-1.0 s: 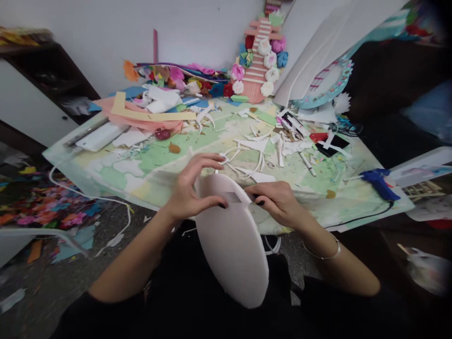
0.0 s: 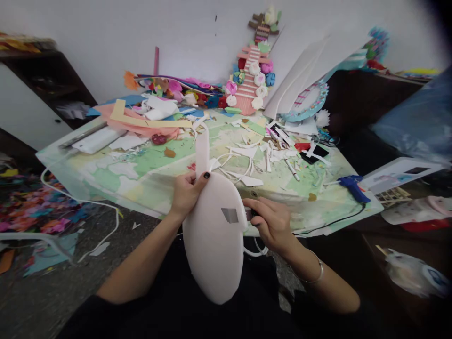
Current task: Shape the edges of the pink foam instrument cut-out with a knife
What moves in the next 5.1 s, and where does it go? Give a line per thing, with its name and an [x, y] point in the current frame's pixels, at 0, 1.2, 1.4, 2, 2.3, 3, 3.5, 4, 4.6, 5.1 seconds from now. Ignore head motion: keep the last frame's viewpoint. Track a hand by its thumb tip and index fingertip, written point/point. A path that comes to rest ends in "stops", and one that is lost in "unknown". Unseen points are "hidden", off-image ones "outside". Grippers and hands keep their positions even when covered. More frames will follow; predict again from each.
pale pink foam instrument cut-out: [213, 234] [222, 239] [221, 242] [219, 245] [217, 243] [218, 231] [221, 234] [221, 238] stops
green utility knife: [249, 214] [251, 222] [251, 223] [244, 222] [243, 221] [242, 216] [247, 223] [248, 224] [247, 224] [248, 221]
left hand: [208, 172]/[197, 188] [237, 177]/[224, 198] [236, 178]/[224, 200] [232, 181]/[222, 203] [232, 182]/[223, 203] [204, 171]/[213, 169] [221, 210]/[221, 187] [221, 210]/[218, 191] [220, 210]/[217, 187] [220, 211]/[213, 189]
right hand: [250, 221]/[240, 203] [248, 234]/[241, 211] [244, 244]/[238, 211] [243, 229]/[228, 208] [243, 226]/[229, 208] [244, 223]/[234, 206] [247, 230]/[246, 221] [247, 232]/[242, 218] [244, 229]/[229, 214] [246, 224]/[229, 212]

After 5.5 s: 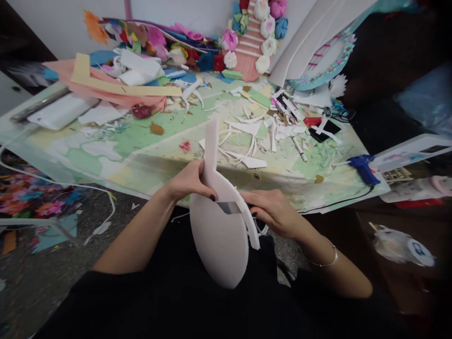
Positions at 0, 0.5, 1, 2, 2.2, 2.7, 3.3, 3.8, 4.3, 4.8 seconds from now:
green utility knife: [251, 207] [250, 205] [249, 202] [251, 202] [251, 203] [248, 197] [245, 192] stops
left hand: [218, 200]/[211, 173] [220, 199]/[212, 174] [220, 198]/[213, 174] [225, 197]/[216, 178] [226, 199]/[217, 176] [225, 200]/[219, 176] [222, 202]/[219, 176] [221, 202]/[219, 178] stops
right hand: [249, 212]/[228, 197] [247, 208]/[227, 194] [246, 206]/[226, 194] [250, 206]/[230, 194] [250, 207]/[228, 195] [249, 201]/[225, 192] [245, 195]/[226, 188] [247, 194]/[229, 188] [247, 194]/[230, 189] [242, 192]/[222, 181]

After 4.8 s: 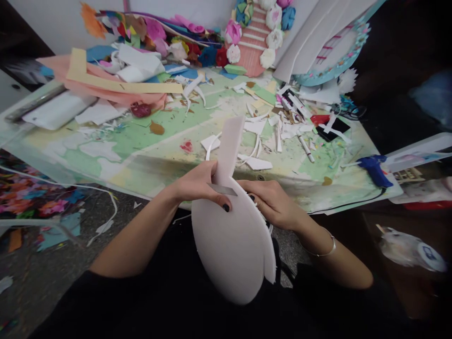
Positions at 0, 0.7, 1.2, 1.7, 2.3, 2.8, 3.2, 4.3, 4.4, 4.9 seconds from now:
pale pink foam instrument cut-out: [229, 239] [228, 239] [227, 238] [227, 234] [224, 225] [199, 154] [202, 26] [236, 105] [239, 107] [238, 108]
green utility knife: [252, 197] [250, 195] [250, 194] [250, 192] [260, 188] [307, 188] [305, 139] [245, 159] [245, 160] [245, 163]
left hand: [231, 209]/[225, 184] [228, 210]/[226, 184] [230, 209]/[228, 184] [229, 203]/[227, 181] [228, 195]/[227, 178] [189, 136]/[177, 129] [185, 60]/[199, 69] [229, 122]/[235, 120] [231, 123]/[236, 120] [231, 127]/[235, 126]
right hand: [248, 199]/[226, 186] [248, 196]/[227, 182] [249, 195]/[228, 182] [250, 194]/[230, 182] [258, 192]/[243, 191] [311, 174]/[292, 179] [339, 90]/[289, 117] [251, 154]/[242, 166] [248, 157]/[241, 167] [248, 159]/[241, 168]

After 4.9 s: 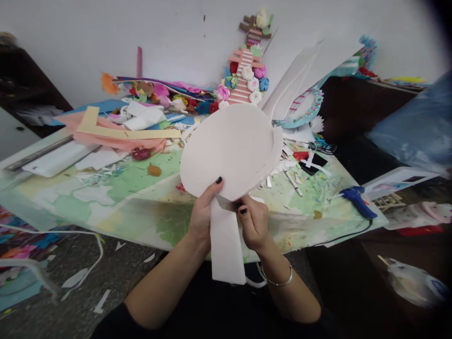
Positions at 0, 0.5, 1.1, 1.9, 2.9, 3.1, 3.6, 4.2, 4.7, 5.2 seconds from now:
pale pink foam instrument cut-out: [228, 162] [228, 162] [231, 168] [216, 152] [222, 106] [224, 105] [213, 113] [220, 123] [223, 134] [223, 133]
green utility knife: [237, 207] [238, 208] [238, 210] [235, 193] hidden hidden [266, 162] [266, 162] hidden hidden
left hand: [222, 178]/[226, 176] [221, 180]/[223, 175] [223, 184]/[226, 176] [219, 161]/[225, 163] unknown
right hand: [239, 207]/[233, 213] [239, 209]/[234, 215] [239, 208]/[234, 214] [242, 193]/[237, 205] [236, 125]/[232, 133] [239, 127]/[237, 128] [265, 129]/[265, 129] [257, 131]/[261, 123] [249, 133]/[249, 131] [248, 132]/[248, 128]

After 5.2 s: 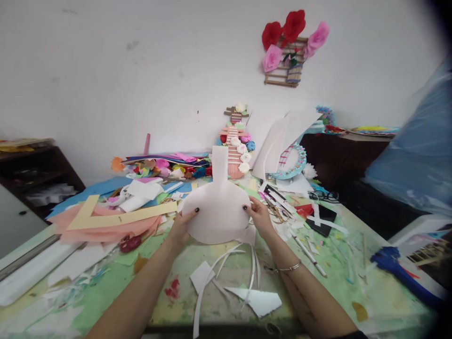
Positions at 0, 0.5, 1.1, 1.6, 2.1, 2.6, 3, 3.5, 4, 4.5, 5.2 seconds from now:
pale pink foam instrument cut-out: [217, 208] [214, 200] outside outside outside outside outside hidden hidden hidden hidden
green utility knife: hidden hidden [271, 243] [275, 232] [265, 248] outside outside outside outside outside outside
left hand: [199, 210]/[197, 203] [186, 197]/[180, 188] [173, 203]/[162, 183] [188, 308]/[177, 286] [236, 338]/[209, 328] outside outside outside outside outside outside
right hand: [243, 206]/[242, 198] [240, 208]/[240, 203] [252, 225]/[253, 224] [268, 228]/[270, 231] [263, 271]/[267, 265] outside outside outside outside outside outside

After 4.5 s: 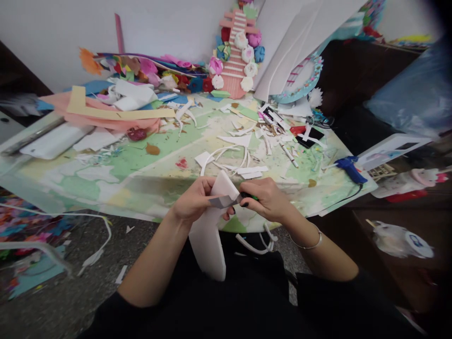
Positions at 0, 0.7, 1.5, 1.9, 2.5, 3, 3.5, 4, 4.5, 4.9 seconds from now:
pale pink foam instrument cut-out: [208, 239] [208, 239] [210, 238] [212, 238] [209, 239] [209, 239] [194, 170] [200, 70] [218, 95] [221, 94]
green utility knife: [242, 197] [245, 195] [247, 198] [247, 199] [246, 194] [246, 186] [267, 162] [272, 109] [258, 119] [263, 115]
left hand: [229, 201]/[227, 204] [227, 209]/[229, 205] [231, 209]/[234, 206] [236, 209]/[237, 208] [233, 210]/[238, 208] [230, 212]/[230, 211] [208, 99]/[209, 97] outside [218, 29]/[216, 39] [220, 50]/[214, 61]
right hand: [238, 203]/[245, 203] [241, 201]/[246, 202] [244, 202]/[246, 203] [244, 205]/[245, 203] [245, 197]/[243, 200] [249, 191]/[248, 199] [254, 144]/[257, 155] [263, 86]/[257, 102] [247, 105]/[250, 113] [252, 105]/[255, 112]

